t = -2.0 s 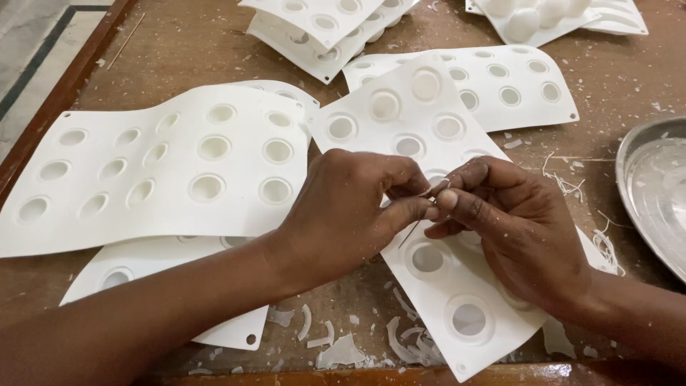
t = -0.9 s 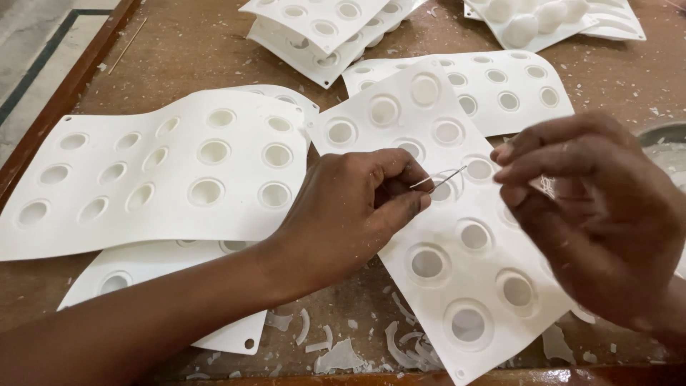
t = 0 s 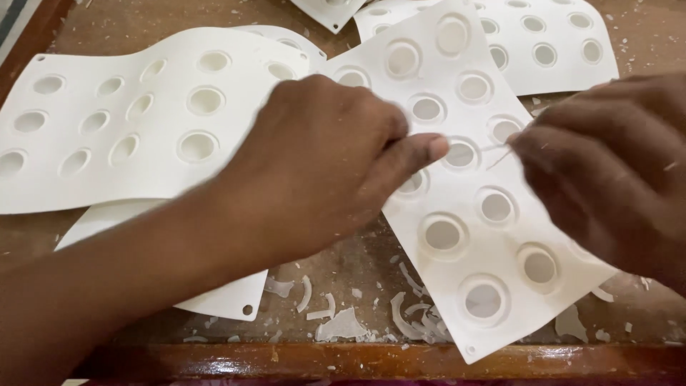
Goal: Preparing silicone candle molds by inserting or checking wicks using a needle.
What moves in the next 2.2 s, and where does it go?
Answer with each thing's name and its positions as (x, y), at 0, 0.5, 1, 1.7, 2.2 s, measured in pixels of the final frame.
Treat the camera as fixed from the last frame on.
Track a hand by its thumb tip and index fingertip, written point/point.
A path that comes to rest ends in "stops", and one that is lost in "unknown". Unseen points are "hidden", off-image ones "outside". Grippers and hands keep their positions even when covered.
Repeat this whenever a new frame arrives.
white silicone mold with fifteen bulb-shaped cavities: (461, 166) (458, 146) (458, 144) (466, 166) (481, 167)
thin metal needle: (488, 148) (460, 212) (467, 220) hidden hidden
left hand: (437, 156)/(373, 185) (414, 224)/(412, 235) (419, 221)/(420, 220) (382, 225)/(440, 203) (389, 231)/(467, 204)
right hand: (524, 164)/(522, 138) (518, 205)/(507, 191) (505, 249)/(504, 226) (499, 180)/(487, 170) (520, 193)/(513, 188)

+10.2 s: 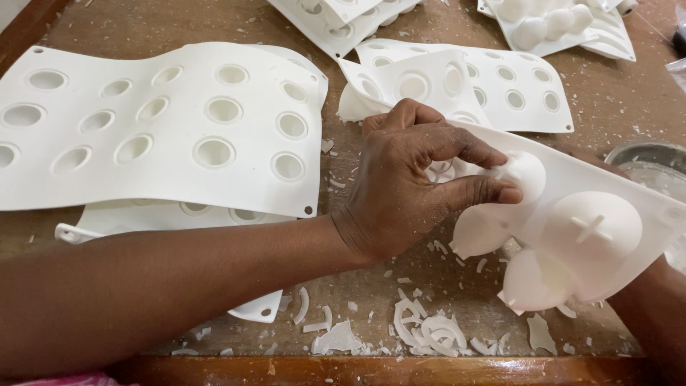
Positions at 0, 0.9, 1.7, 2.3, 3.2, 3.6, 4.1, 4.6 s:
white silicone mold with fifteen bulb-shaped cavities: (521, 188) (522, 187) (523, 188) (521, 189) (513, 205) (472, 201) (467, 192) (465, 199)
left hand: (511, 208)/(493, 173) (513, 207)/(492, 174) (512, 210)/(497, 176) (507, 208)/(491, 177) (508, 255)/(454, 221) (442, 304)/(430, 257) (414, 285)/(433, 255) (377, 281)/(390, 275)
right hand: (553, 185)/(523, 169) (572, 163)/(515, 169) (557, 183)/(527, 166) (560, 171)/(514, 168) (605, 212)/(577, 202) (493, 235)/(490, 230) (468, 244)/(469, 224) (483, 221)/(466, 214)

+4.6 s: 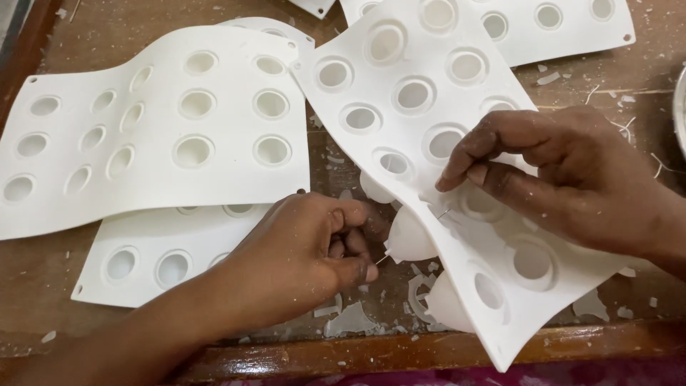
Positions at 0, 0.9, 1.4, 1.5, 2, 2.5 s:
white silicone mold with fifteen bulb-shaped cavities: (456, 161) (449, 164) (452, 169) (448, 168) (448, 166) (426, 163)
short white wick thread: (382, 259) (357, 262) (360, 258) (360, 258) (363, 254) (336, 268)
left hand: (359, 269)/(378, 258) (325, 285)/(334, 280) (376, 268)/(371, 269) (378, 274)/(353, 271) (349, 276)/(338, 275) (323, 290)/(305, 273)
right hand: (481, 184)/(457, 179) (485, 172)/(465, 174) (486, 170)/(463, 172) (484, 176)/(462, 178) (484, 174)/(461, 175) (466, 168)/(450, 175)

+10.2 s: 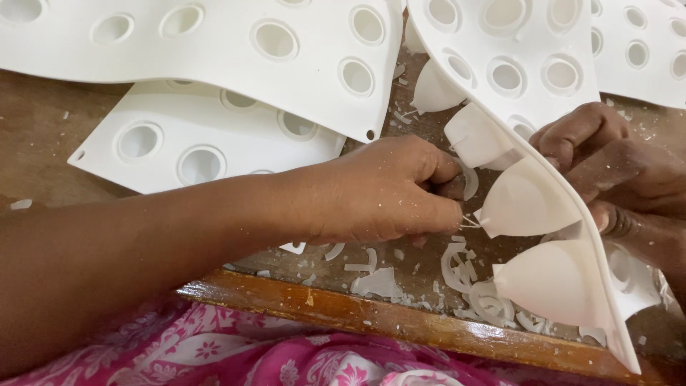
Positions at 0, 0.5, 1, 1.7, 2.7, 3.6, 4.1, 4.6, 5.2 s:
white silicone mold with fifteen bulb-shaped cavities: (530, 150) (527, 151) (520, 148) (549, 141) (561, 145) (552, 139) (562, 136) (552, 142) (554, 142)
short white wick thread: (471, 222) (471, 223) hidden hidden (525, 197) (525, 197) (525, 197) hidden hidden
left hand: (453, 221)/(441, 232) (458, 233)/(445, 233) (444, 242)/(428, 234) (489, 221)/(465, 213) (494, 220)/(515, 188) (478, 215)/(502, 163) (502, 212)/(517, 164) (536, 200)/(475, 202) (493, 203)/(477, 190)
right hand: (575, 221)/(556, 212) (572, 223)/(546, 220) (561, 228)/(530, 218) (497, 288)/(513, 238) (523, 223)/(549, 181) (534, 214)/(543, 182) (526, 207)/(537, 194) (530, 208)/(542, 202) (542, 215)/(548, 190)

